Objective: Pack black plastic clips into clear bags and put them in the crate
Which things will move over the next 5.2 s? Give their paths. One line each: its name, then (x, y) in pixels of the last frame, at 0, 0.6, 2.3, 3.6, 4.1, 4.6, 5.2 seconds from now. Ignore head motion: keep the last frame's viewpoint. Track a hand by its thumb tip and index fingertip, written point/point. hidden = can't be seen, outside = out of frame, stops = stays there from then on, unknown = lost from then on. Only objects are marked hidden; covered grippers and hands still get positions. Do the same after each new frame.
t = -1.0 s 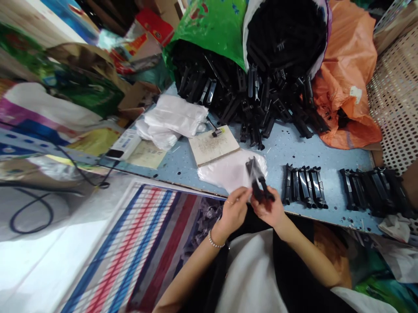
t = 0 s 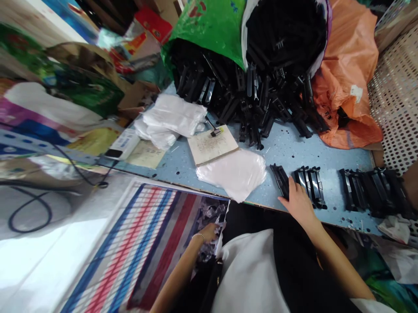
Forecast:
pair of black plastic clips: (281, 182) (273, 171) hidden hidden hidden hidden hidden
pair of black plastic clips: (302, 183) (302, 183) (284, 179) (251, 180) (209, 231) hidden hidden
pair of black plastic clips: (316, 188) (316, 188) (316, 188) (316, 188) (313, 180) (301, 184) (282, 181)
clear plastic bag: hidden hidden hidden (249, 177) (212, 228) hidden hidden
left hand: (219, 239)/(220, 236) (239, 171)/(234, 174) unknown
right hand: (282, 196)/(290, 178) (278, 184)/(271, 180) (290, 189)/(280, 190) (258, 184)/(252, 191) (301, 180)/(307, 170) (306, 193)/(297, 190) (289, 191)/(283, 184)

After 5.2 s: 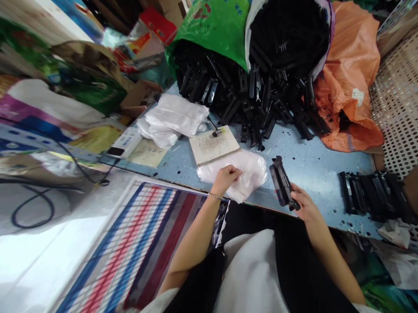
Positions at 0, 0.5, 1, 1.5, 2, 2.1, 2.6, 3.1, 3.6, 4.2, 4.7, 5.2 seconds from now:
pair of black plastic clips: (283, 183) (263, 181) (253, 181) (205, 239) hidden hidden hidden hidden hidden hidden hidden hidden
pair of black plastic clips: hidden hidden hidden hidden (269, 143) (274, 153) (286, 190) (282, 182) (294, 192) (294, 192) (282, 197) (334, 190)
pair of black plastic clips: hidden hidden hidden hidden hidden hidden hidden hidden (308, 136) (305, 176) (297, 163) (307, 187)
clear plastic bag: (244, 176) (242, 177) (243, 174) (210, 224) hidden hidden hidden hidden hidden hidden hidden hidden
left hand: (242, 173)/(237, 175) (240, 173)/(232, 171) (240, 190)/(252, 176) (215, 241)/(222, 234) unknown
right hand: (290, 192)/(283, 185) (270, 183)/(259, 186) (261, 184)/(251, 188) (260, 183)/(256, 178) (273, 149)/(268, 154) (279, 163)/(270, 169) (303, 188)/(303, 180) (285, 203)/(291, 199) (308, 142)/(303, 148) (299, 161)/(299, 161) (283, 200)/(283, 193) (303, 160)/(298, 158)

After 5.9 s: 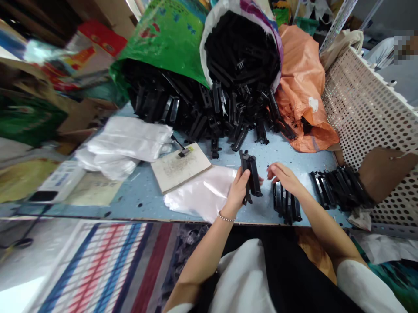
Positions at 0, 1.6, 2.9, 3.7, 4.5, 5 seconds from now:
pair of black plastic clips: (250, 176) (267, 198) stops
pair of black plastic clips: hidden (257, 177) (256, 196) stops
pair of black plastic clips: hidden hidden hidden (247, 191) (237, 243) (240, 188)
left hand: (249, 169)/(253, 166) (254, 171)/(254, 163) (236, 168)/(243, 165) (247, 179)/(250, 183) (249, 218)/(257, 235) (218, 201)/(217, 203)
right hand: (266, 172)/(264, 174) (276, 173)/(271, 177) unknown

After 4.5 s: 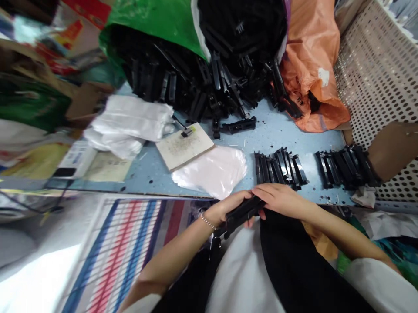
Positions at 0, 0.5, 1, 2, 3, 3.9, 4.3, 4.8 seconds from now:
pair of black plastic clips: (262, 169) (262, 169) (262, 169) (262, 169) (253, 169) (233, 160) (228, 179) (184, 241)
pair of black plastic clips: (240, 215) (243, 165) (228, 159) (230, 182) hidden hidden hidden hidden
clear plastic bag: hidden hidden hidden hidden hidden (216, 174) (216, 175) (191, 236)
left hand: (251, 193)/(259, 209) (222, 178)/(221, 181) (203, 180)/(208, 178) (208, 196)/(203, 173) (216, 215)/(213, 221) (205, 175)/(209, 166) (214, 189)/(220, 172) (195, 243)/(204, 231)
right hand: (265, 201)/(255, 190) (246, 181)/(244, 179) (228, 169)/(229, 172) (240, 184)/(224, 200) (259, 182)/(262, 166) (238, 170)/(235, 170) (237, 178)/(229, 187) (262, 187)/(264, 175)

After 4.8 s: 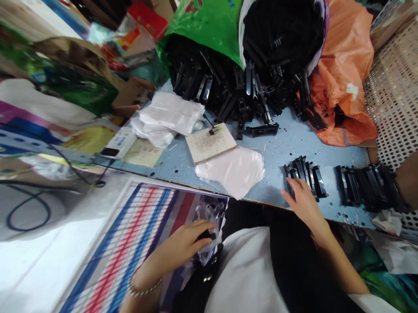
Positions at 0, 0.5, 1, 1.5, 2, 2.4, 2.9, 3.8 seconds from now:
pair of black plastic clips: (305, 175) (305, 175) (305, 175) (305, 175) (305, 175) (305, 175) (305, 175) (290, 182)
pair of black plastic clips: (292, 177) (291, 184) (268, 171) (258, 165) (287, 175) (269, 193) (269, 179) hidden
clear plastic bag: hidden hidden (240, 174) (242, 176) (250, 170) (252, 176) (263, 176) hidden
left hand: (212, 236)/(221, 226) (237, 207)/(232, 212) (240, 176)/(235, 178) (244, 179)/(245, 178) (248, 179)/(253, 167) (244, 185)/(254, 171) (260, 206)/(277, 196) unknown
right hand: (281, 192)/(283, 181) (292, 199)/(302, 187) (270, 188)/(263, 183) (265, 178)/(259, 179) (293, 191)/(275, 187) (278, 194)/(262, 203) (272, 186)/(269, 191) (295, 185)/(286, 183)

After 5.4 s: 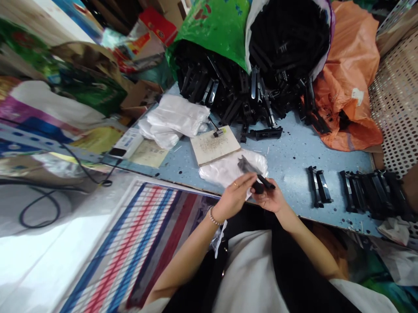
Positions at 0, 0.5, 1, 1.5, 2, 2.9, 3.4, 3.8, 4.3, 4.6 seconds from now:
pair of black plastic clips: (319, 186) (319, 186) (316, 183) (273, 173) (269, 184) (261, 192) (259, 184) (264, 182) (213, 232) hidden
pair of black plastic clips: (255, 176) (218, 228) hidden hidden hidden hidden hidden hidden hidden hidden
clear plastic bag: (248, 170) (222, 219) hidden hidden hidden hidden hidden hidden hidden hidden
clear plastic bag: hidden hidden hidden (245, 175) (243, 176) (242, 177) (250, 177) (259, 176) (214, 223) hidden
left hand: (244, 188)/(257, 176) (223, 229)/(231, 215) unknown
right hand: (264, 179)/(254, 185) (296, 194)/(297, 183) (312, 196)/(315, 192) (280, 185)/(270, 184) (277, 190)/(264, 192) (273, 193)/(256, 202) (265, 185)/(256, 191) (271, 184)/(267, 193) (268, 169)/(262, 164) (272, 139)/(269, 130)

